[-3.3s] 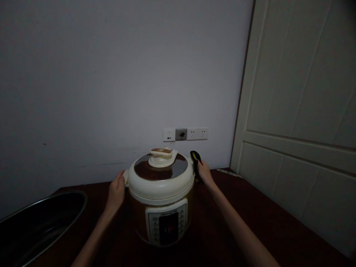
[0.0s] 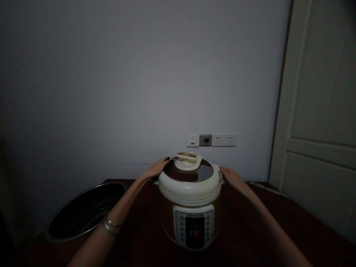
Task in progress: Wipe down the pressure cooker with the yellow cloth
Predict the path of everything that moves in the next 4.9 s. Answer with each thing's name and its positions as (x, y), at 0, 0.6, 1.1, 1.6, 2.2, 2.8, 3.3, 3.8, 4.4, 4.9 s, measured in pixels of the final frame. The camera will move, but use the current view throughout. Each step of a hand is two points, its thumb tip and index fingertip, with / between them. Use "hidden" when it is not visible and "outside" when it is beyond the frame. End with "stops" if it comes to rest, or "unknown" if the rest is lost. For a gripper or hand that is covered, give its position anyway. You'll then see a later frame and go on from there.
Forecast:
yellow cloth with black trim: hidden hidden (170, 158) (164, 161) (155, 174) (161, 179) (192, 180) (213, 169) (193, 174) (197, 173)
right hand: (220, 167)/(214, 171) (219, 167)/(214, 171) (219, 168)/(214, 173) (218, 168)/(213, 171) (219, 169)/(213, 172) (219, 169)/(213, 172) (219, 168)/(213, 170) (220, 169)/(215, 172) (204, 184)/(201, 164) (199, 172)/(195, 169)

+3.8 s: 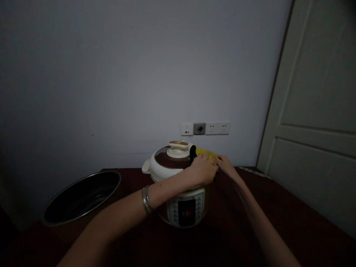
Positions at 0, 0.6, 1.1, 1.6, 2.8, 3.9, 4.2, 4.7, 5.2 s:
yellow cloth with black trim: (204, 155) (183, 160) (188, 159) (184, 138) (184, 140) (186, 157) (188, 142) (184, 140) (184, 158)
left hand: (213, 174)/(218, 169) (188, 181)/(200, 166) (149, 151)/(151, 149) (153, 153)/(155, 152) (153, 153)/(153, 151) (153, 153)/(155, 152) (153, 153)/(154, 152) (153, 153)/(156, 152) (155, 152)/(157, 154)
right hand: (211, 155)/(207, 158) (193, 169)/(191, 151) (190, 158)/(186, 156) (182, 139)/(182, 140) (185, 140)/(185, 145) (187, 162)/(185, 156) (191, 146)/(186, 147) (187, 144)/(184, 147) (182, 159)/(184, 159)

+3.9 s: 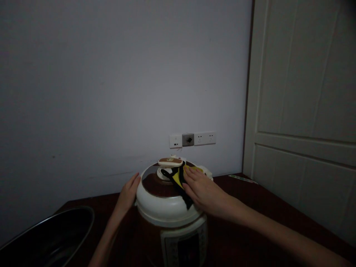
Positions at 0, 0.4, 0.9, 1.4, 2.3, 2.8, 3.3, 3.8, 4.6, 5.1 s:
yellow cloth with black trim: (180, 178) (180, 158) (175, 155) (179, 180) (192, 191) (199, 172) (155, 194) (150, 165) (153, 163) (153, 173)
left hand: (139, 176)/(140, 173) (140, 176)/(140, 173) (140, 176)/(142, 174) (141, 175)/(144, 175) (200, 232)/(196, 190) (216, 192)/(202, 175) (172, 216)/(160, 187) (162, 154)/(164, 160) (159, 159)/(164, 165) (162, 181)/(167, 171)
right hand: (183, 184)/(179, 176) (184, 163)/(178, 164) (178, 160)/(176, 163) (176, 182)/(178, 180) (211, 178)/(203, 167) (210, 174)/(203, 168) (209, 175)/(203, 169) stops

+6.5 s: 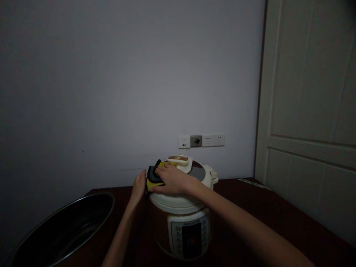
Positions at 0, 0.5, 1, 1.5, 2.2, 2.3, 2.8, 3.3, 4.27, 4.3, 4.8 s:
yellow cloth with black trim: (156, 175) (160, 178) (168, 180) (156, 175) (178, 151) (174, 161) (166, 161) (174, 161) (168, 163) (169, 162) (184, 161)
left hand: (147, 169)/(150, 172) (146, 171)/(151, 176) (145, 172)/(150, 175) (147, 174)/(150, 177) (146, 172)/(151, 177) stops
right hand: (150, 193)/(156, 176) (160, 194)/(164, 180) (172, 191)/(170, 181) (159, 180)/(161, 177) (186, 155)/(181, 146) (177, 162)/(171, 156) (163, 162)/(169, 158) (174, 160)/(167, 157) (170, 164)/(164, 159) (170, 164)/(165, 158) (185, 163)/(190, 163)

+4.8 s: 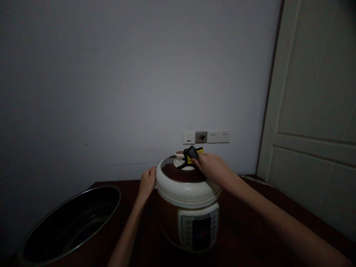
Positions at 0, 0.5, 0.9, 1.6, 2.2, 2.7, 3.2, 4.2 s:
yellow cloth with black trim: (192, 156) (185, 148) (193, 150) (203, 175) (174, 141) (181, 148) (168, 160) (153, 164)
left hand: (155, 167)/(160, 172) (156, 167)/(160, 169) (156, 166)/(160, 170) (189, 178)/(184, 151) (173, 139)/(174, 137) (181, 154)/(183, 153) (170, 170)/(173, 168) (154, 174)/(155, 180)
right hand: (194, 158)/(198, 158) (184, 148)/(182, 150) (194, 151)/(190, 154) (208, 167)/(203, 174) (231, 161)/(226, 158) (222, 171)/(219, 165) stops

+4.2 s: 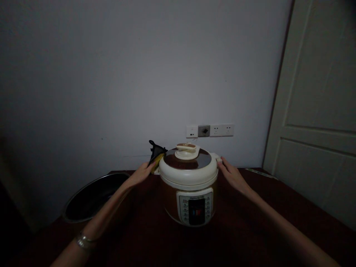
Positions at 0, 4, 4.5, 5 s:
white and brown pressure cooker lid: (188, 164) (191, 174) (189, 169) (188, 168)
right hand: (218, 162)/(219, 158) (191, 143)/(192, 147) (187, 156)/(188, 147) (184, 157)/(189, 150)

